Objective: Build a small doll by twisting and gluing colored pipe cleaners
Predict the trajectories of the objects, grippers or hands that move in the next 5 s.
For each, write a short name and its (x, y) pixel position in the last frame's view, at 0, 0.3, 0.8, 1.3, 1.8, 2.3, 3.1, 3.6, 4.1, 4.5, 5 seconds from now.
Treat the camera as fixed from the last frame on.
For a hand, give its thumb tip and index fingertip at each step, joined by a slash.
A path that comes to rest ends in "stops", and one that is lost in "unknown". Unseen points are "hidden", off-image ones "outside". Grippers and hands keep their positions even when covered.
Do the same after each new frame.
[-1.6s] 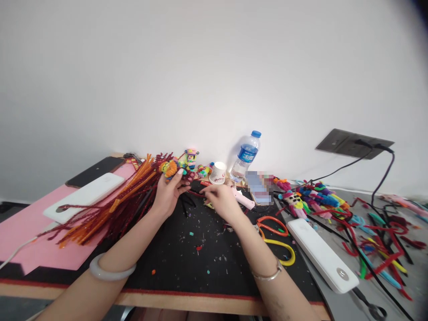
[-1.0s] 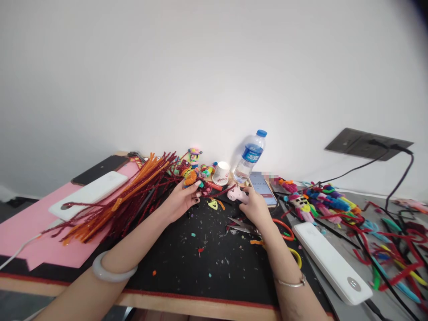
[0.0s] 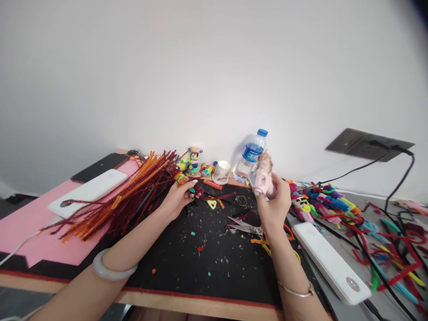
pink hot glue gun: (263, 177) (252, 185) (233, 200) (233, 200) (236, 198) (238, 197) (240, 196) (237, 198) stops
right hand: (263, 189)/(268, 174) (246, 194)/(244, 192) (233, 208)/(230, 207) (232, 209)/(230, 208) (234, 207)/(235, 209) (235, 205)/(240, 214) (235, 205)/(239, 213) (234, 206)/(237, 213) (231, 208)/(233, 210) stops

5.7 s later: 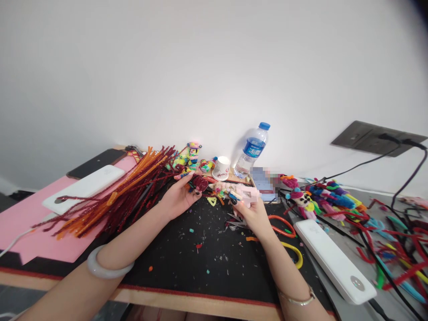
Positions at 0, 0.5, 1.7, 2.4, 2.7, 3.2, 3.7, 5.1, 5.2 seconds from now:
multicolored pipe cleaner doll: (190, 176) (190, 177) (192, 175) (191, 177) (190, 176) (190, 176) (191, 176) (183, 170) (183, 170)
pink hot glue gun: (237, 193) (239, 192) (237, 193) (239, 191) (239, 191) (239, 191) (238, 193) (254, 186) (250, 191)
left hand: (193, 175)/(199, 171) (196, 177)/(201, 172) (197, 175)/(198, 168) (198, 176)/(199, 169) (196, 175)/(198, 169) (195, 174)/(198, 170) (198, 177)/(200, 171) (188, 172)/(183, 171) (187, 171)/(181, 172)
right hand: (233, 201)/(236, 208) (234, 199)/(234, 204) (234, 203)/(234, 205) (236, 200)/(240, 209) (236, 200)/(242, 210) (236, 200)/(237, 206) (234, 203)/(230, 199) (264, 199)/(258, 184) (266, 203)/(256, 188)

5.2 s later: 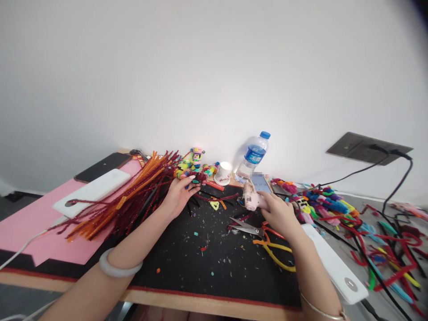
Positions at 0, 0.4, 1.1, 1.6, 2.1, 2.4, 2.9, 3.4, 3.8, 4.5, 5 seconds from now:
multicolored pipe cleaner doll: (189, 176) (184, 172) (162, 164) (195, 178) (192, 176) (195, 178) (196, 179) (196, 180) (195, 179) (191, 177) (190, 177)
pink hot glue gun: (251, 196) (236, 194) (249, 202) stops
left hand: (194, 177)/(188, 178) (190, 172)/(188, 172) (170, 162)/(169, 165) (199, 181)/(202, 175) (195, 177)/(197, 177) (200, 181)/(201, 179) (201, 182)/(203, 180) (203, 184)/(202, 179) (206, 187)/(201, 174) (201, 184)/(194, 172) (201, 184)/(194, 173)
right hand: (266, 208)/(257, 193) (251, 205)/(241, 187) (191, 199)/(189, 199) (223, 194)/(218, 192) (225, 193)/(220, 191) (224, 194)/(220, 194) (224, 194)/(220, 194) (224, 194)/(219, 195) (224, 194)/(219, 194) (218, 197)/(214, 197) (216, 198)/(211, 195)

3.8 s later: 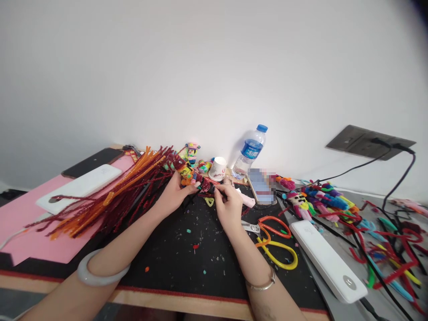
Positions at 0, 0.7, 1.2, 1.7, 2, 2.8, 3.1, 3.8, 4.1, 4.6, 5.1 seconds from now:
right hand: (217, 190)/(213, 190) (211, 193)/(207, 193) (209, 194)/(204, 191) (207, 194)/(203, 195) (206, 195)/(202, 198) (207, 195)/(203, 194) (208, 193)/(205, 194) (204, 198)/(201, 197) (202, 197)/(197, 200) (205, 195)/(198, 197) (210, 194)/(202, 194)

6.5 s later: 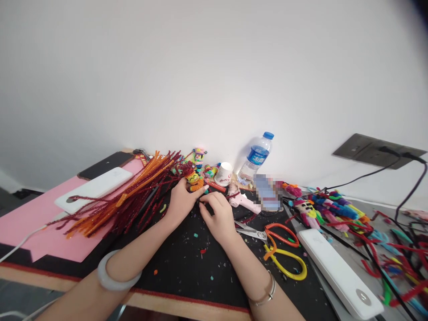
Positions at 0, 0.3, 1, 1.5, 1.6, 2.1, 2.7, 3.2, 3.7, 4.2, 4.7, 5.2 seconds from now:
right hand: (203, 204)/(200, 202) (204, 207)/(200, 200) (218, 197)/(216, 199) (220, 196)/(219, 198) (220, 195)/(219, 197) (225, 194)/(225, 197) (223, 196)/(222, 200) (216, 196)/(217, 201) (222, 194)/(226, 198) (218, 197)/(216, 208) (214, 198)/(210, 201) (217, 198)/(212, 203)

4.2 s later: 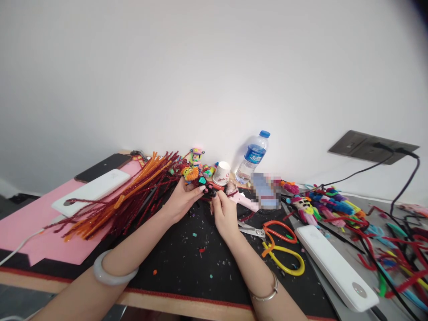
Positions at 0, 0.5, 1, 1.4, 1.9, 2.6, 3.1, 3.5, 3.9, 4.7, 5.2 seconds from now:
multicolored pipe cleaner doll: (193, 175) (191, 176) (193, 178) (194, 180) (192, 183) (198, 180) stops
left hand: (205, 188)/(199, 172) (199, 181)/(201, 182) (201, 183)/(198, 178) (205, 185)/(202, 180) (204, 186)/(200, 176) (210, 193)/(204, 176) (208, 189)/(200, 173) (208, 189)/(204, 177) (208, 190)/(205, 178) (205, 187)/(206, 181) (205, 188)/(207, 185)
right hand: (216, 196)/(214, 207) (212, 197)/(208, 201) (215, 197)/(210, 202) (218, 196)/(216, 207) (218, 195)/(218, 207) (223, 192)/(218, 205) (220, 193)/(215, 202) (220, 192)/(219, 197) (222, 192)/(222, 197) (218, 193)/(217, 201) (217, 194)/(218, 207)

